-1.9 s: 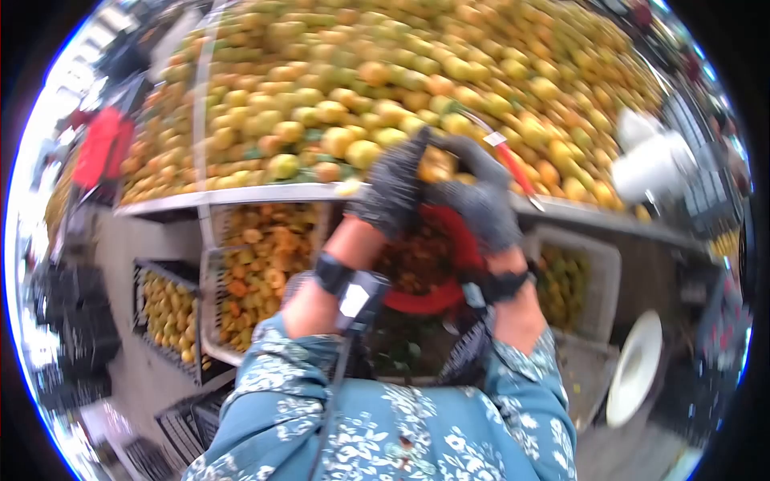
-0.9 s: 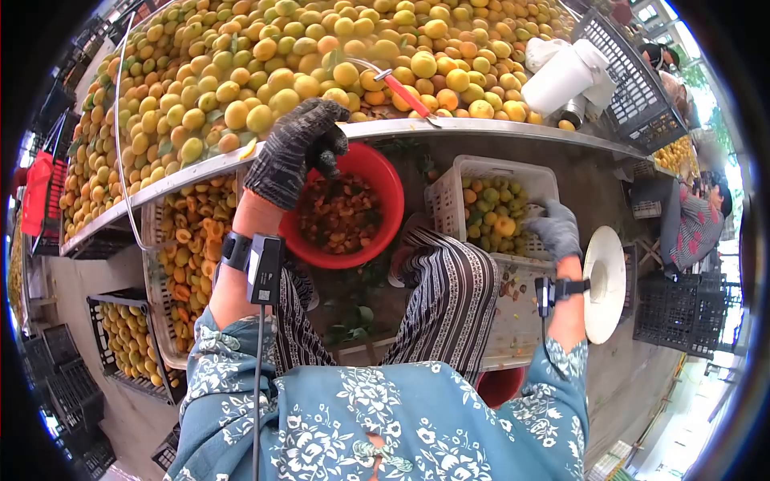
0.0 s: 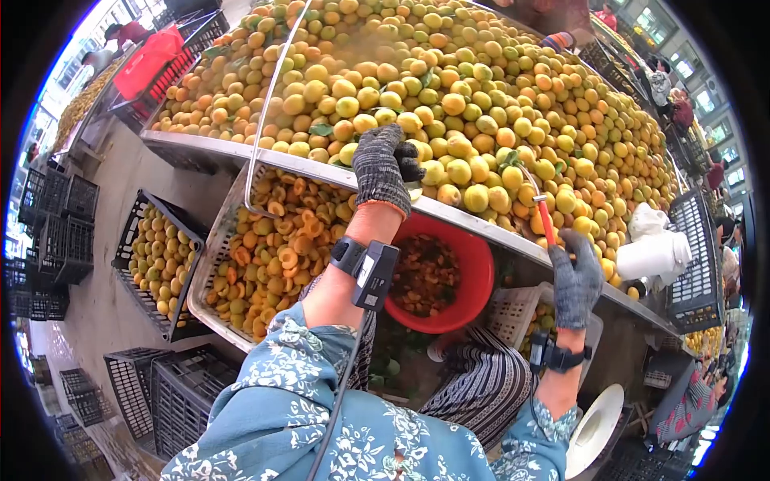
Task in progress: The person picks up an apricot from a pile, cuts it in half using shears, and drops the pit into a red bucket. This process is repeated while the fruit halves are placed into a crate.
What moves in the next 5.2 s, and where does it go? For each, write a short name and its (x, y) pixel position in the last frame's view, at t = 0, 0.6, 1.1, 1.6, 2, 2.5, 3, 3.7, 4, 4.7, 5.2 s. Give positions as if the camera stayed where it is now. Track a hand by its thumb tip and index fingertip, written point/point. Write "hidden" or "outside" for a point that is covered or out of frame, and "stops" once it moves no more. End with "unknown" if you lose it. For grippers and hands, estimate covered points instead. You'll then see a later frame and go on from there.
red-handled curved knife: (541, 207) (551, 186) (549, 201) (561, 194) (565, 195) (524, 183) (494, 193) (494, 198) (499, 205) (493, 198) (490, 192)
orange apricot: hidden hidden hidden hidden (513, 137) (511, 135) (489, 136) (493, 140) (495, 148) (499, 158) (504, 166)
left hand: (393, 125)/(396, 130) (433, 130)/(430, 128) (455, 142)/(449, 134) (507, 128)/(512, 120) (510, 136)/(518, 130) (515, 134)/(512, 124) (499, 136)/(498, 125) (506, 145)/(507, 131) (512, 168)/(509, 137) (496, 144)/(505, 143) (495, 146)/(509, 158)
right hand: (556, 247)/(565, 235) (557, 192)/(555, 186) (559, 196)/(552, 194) (573, 191)/(567, 192) (580, 193)/(573, 193) (551, 182)/(540, 181) (519, 186)/(501, 188) (514, 191)/(498, 194) (520, 199)/(504, 199) (515, 195)/(501, 196) (510, 193)/(498, 190)

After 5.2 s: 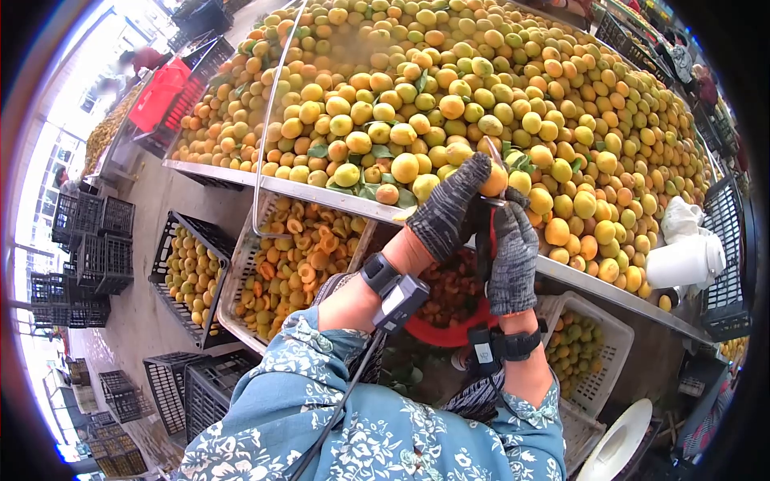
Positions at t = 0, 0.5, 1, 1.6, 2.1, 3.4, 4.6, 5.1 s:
red-handled curved knife: (493, 202) (484, 207) (490, 204) (489, 200) (483, 197) (492, 193) (575, 202) (592, 204)
orange apricot: (492, 178) (479, 167) (490, 170) (492, 178) (483, 177) (491, 174) (521, 201) (504, 224)
left hand: (477, 157)/(499, 167) (473, 153)/(485, 153) (485, 162)/(493, 162) (484, 157)/(491, 165) (476, 152)/(488, 165) (486, 151)/(496, 163) (510, 176)/(525, 173) (518, 208)/(527, 211)
right hand: (501, 209)/(489, 205) (491, 213)/(479, 211) (496, 211)/(487, 206) (492, 207)/(484, 201) (484, 208)/(491, 195) (489, 203)/(488, 191) (559, 216)/(544, 185) (570, 202)/(565, 195)

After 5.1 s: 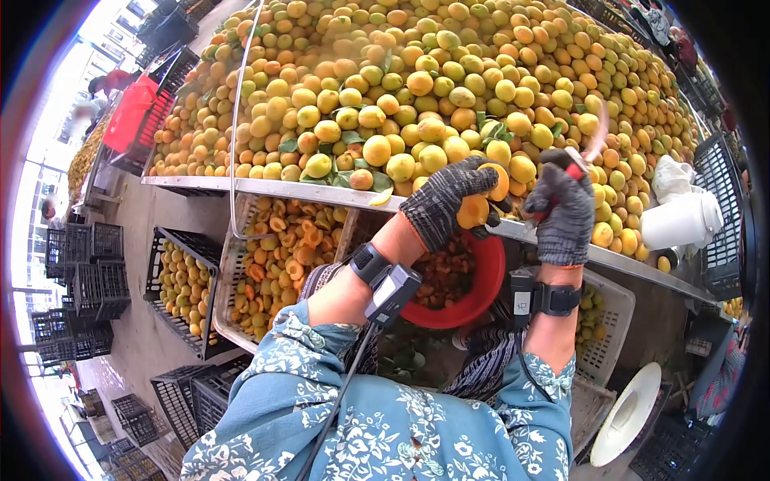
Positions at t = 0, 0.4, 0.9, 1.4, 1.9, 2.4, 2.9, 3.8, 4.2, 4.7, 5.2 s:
red-handled curved knife: (576, 166) (618, 184) (616, 187) (600, 173) (588, 164) (593, 173) (495, 185) (540, 200) (537, 191) (522, 175) (490, 179)
orange apricot: (484, 196) (517, 211) (520, 215) (510, 212) (512, 213) (511, 202) hidden hidden hidden hidden hidden
yellow apricot: (377, 150) (377, 150) (377, 150) (377, 150) (377, 150) (377, 150) (377, 150) (377, 150) (376, 149) (383, 126) (445, 128)
left hand: (495, 177)/(507, 180) (526, 242)/(534, 199) (535, 249)/(530, 201) (525, 243)/(518, 202) (526, 244)/(522, 206) (526, 231)/(520, 196) (495, 201)/(484, 172) (265, 221)/(262, 205) (378, 162)/(371, 134) (392, 147)/(389, 102) (463, 162)/(458, 109)
right hand: (552, 165)/(546, 159) (608, 166)/(593, 165) (585, 168)/(585, 163) (574, 159)/(571, 160) (566, 153)/(555, 158) (583, 156)/(573, 162) (474, 199)/(476, 184) (514, 199)/(518, 190) (507, 192)/(512, 183) (496, 176)/(501, 170) (494, 180)/(480, 184)

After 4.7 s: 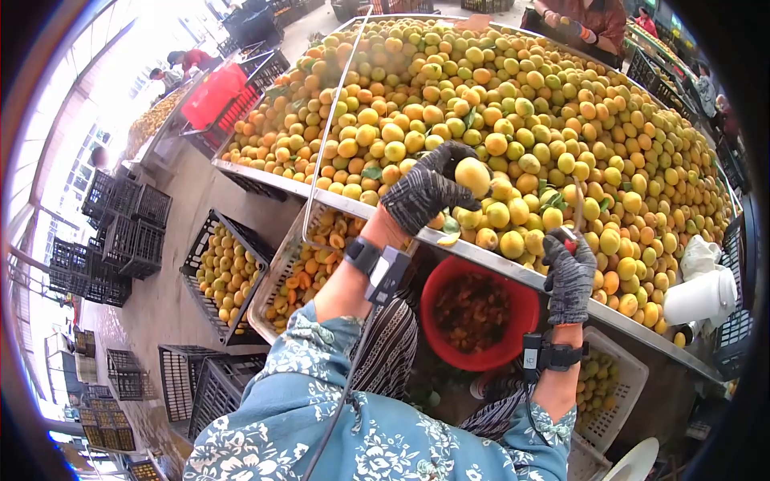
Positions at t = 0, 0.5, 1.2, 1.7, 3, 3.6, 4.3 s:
red-handled curved knife: (570, 239) (546, 238) (538, 231) (537, 223) (537, 225) (529, 233) (539, 229)
yellow apricot: (472, 178) (519, 190) (523, 188) (528, 191) (535, 198) (528, 194) (536, 208)
left hand: (477, 197)/(478, 159) (529, 220)/(531, 177) (540, 203)/(538, 180) (540, 190)/(538, 188) (528, 189)/(537, 196) (522, 203)/(529, 191) (535, 218)/(542, 199)
right hand: (549, 238)/(554, 233) (549, 239)/(538, 241) (537, 233)/(530, 231) (536, 225)/(531, 227) (536, 227)/(531, 221) (527, 237)/(521, 232) (532, 233)/(532, 225)

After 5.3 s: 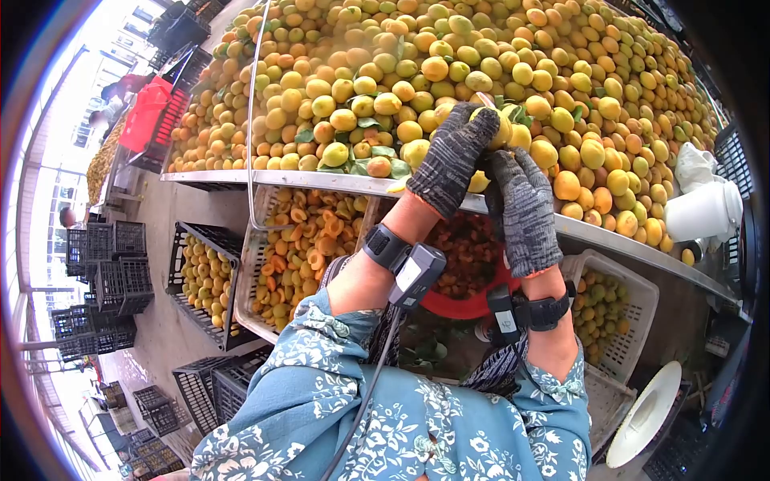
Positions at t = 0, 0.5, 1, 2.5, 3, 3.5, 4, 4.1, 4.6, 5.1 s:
red-handled curved knife: (499, 150) (505, 152) (500, 155) (506, 150) (492, 156) (487, 152) (493, 149) (494, 150) (563, 150) (572, 146)
left hand: (487, 114)/(495, 115) (484, 114)/(502, 128) (480, 116)/(492, 116) (495, 127)/(501, 120) (472, 111)/(490, 116) (472, 130)/(479, 115) (466, 106)/(481, 111) (464, 104)/(481, 108) (470, 102)/(495, 137) (476, 108)/(487, 126)
right hand: (494, 180)/(492, 151) (499, 161)/(499, 152) (493, 166)/(493, 154) (500, 161)/(495, 147) (489, 165)/(500, 148) (480, 159)/(478, 144) (487, 159)/(493, 144) (487, 158)/(495, 143) (528, 147)/(543, 135) (565, 149)/(586, 134)

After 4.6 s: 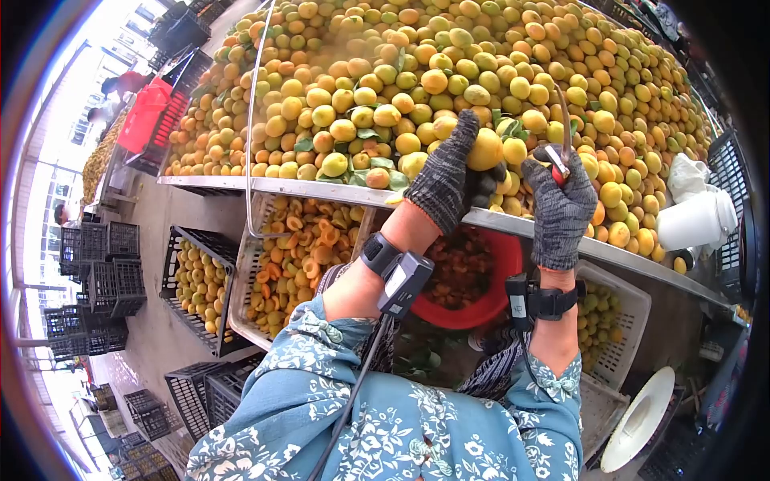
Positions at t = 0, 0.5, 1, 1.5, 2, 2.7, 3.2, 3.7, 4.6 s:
red-handled curved knife: (558, 165) (567, 160) (573, 184) stops
yellow apricot: (484, 149) (489, 157) (493, 170) (483, 160) (487, 161) (494, 162) (500, 159) (507, 156) (494, 162)
left hand: (471, 117)/(493, 152) (476, 123)/(485, 141) (481, 131)/(504, 151) (489, 165)/(482, 148) (491, 172)/(490, 146) (486, 137)/(495, 141) (495, 166)/(492, 137) (488, 139)/(498, 145) (481, 127)/(496, 158)
right hand: (525, 163)/(540, 151) (560, 163)/(581, 148) (478, 174)/(500, 148) (484, 161)/(488, 161) (473, 176)/(486, 156) (491, 160)/(499, 140) (502, 158)/(498, 148) (527, 149)/(517, 134) (502, 175)/(501, 138)

